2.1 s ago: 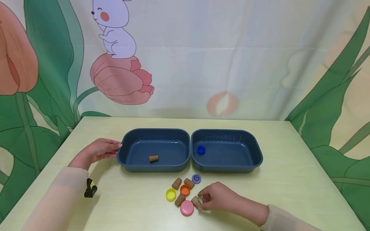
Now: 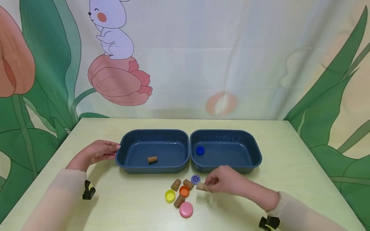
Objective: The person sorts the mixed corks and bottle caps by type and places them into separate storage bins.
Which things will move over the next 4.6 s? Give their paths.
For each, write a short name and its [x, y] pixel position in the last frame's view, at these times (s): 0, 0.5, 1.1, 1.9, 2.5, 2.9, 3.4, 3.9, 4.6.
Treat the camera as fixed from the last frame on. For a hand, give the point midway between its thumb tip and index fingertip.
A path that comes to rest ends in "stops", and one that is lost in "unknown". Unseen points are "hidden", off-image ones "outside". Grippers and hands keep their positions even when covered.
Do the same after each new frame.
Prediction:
light tan cork: [202, 187] [205, 168] [205, 138] [197, 119] [190, 113] [181, 111] [169, 108] [159, 116] [149, 127]
right hand: [200, 181] [204, 164] [203, 137] [196, 120] [189, 113] [182, 111] [171, 110] [161, 115] [152, 125]

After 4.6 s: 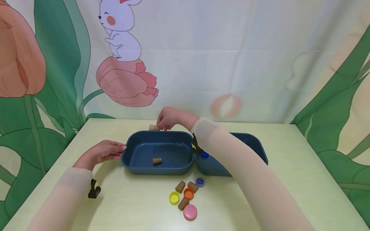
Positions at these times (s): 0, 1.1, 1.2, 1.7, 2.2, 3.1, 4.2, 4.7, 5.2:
light tan cork: [154, 128] [158, 143] [158, 144] [158, 146] [160, 149] stops
right hand: [157, 127] [160, 139] [160, 140] [160, 142] [161, 143] [162, 146] [159, 126] [177, 131] [196, 145]

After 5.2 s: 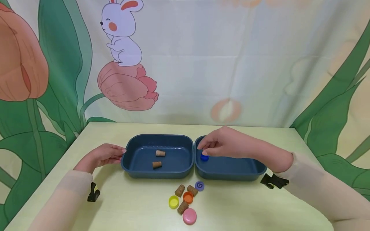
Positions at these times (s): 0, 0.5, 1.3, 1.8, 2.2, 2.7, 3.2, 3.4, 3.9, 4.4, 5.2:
purple bottle cap with swirl mark: [199, 186] [199, 186] [200, 186] [199, 187] [202, 191] [206, 191] [212, 190] [215, 187] [221, 171] [228, 142] [233, 115]
right hand: [196, 149] [200, 173] [195, 178] [194, 179] [196, 184] [200, 183] [204, 182] [205, 181] [212, 166] [219, 140] [224, 116]

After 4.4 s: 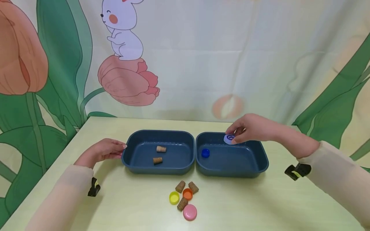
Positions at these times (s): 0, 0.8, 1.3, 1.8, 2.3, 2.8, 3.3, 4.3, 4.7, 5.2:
purple bottle cap with swirl mark: [230, 139] [235, 112] [231, 110] [224, 118] [220, 128] [219, 135] [218, 144] [216, 152] stops
right hand: [220, 137] [226, 113] [222, 111] [215, 118] [212, 126] [210, 132] [209, 140] [208, 148] stops

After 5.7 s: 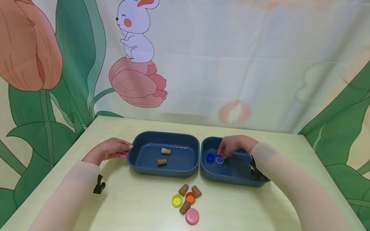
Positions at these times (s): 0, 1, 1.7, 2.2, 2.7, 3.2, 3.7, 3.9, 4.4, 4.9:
brown cork: [197, 191] [197, 191] [197, 191] [197, 191] [197, 191] [197, 192] [196, 191] [197, 192] [203, 191] [215, 186]
right hand: [213, 152] [230, 137] [223, 163] [210, 175] [198, 183] [195, 186] [193, 187] [193, 187] [198, 186] [209, 181]

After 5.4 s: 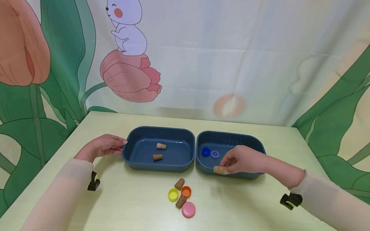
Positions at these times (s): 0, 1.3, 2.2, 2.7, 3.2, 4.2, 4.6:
brown cork: [220, 170] [207, 124] [175, 121] [168, 125] [164, 133] [165, 146] [166, 149]
right hand: [215, 165] [203, 123] [174, 119] [167, 123] [164, 128] [165, 140] [165, 143]

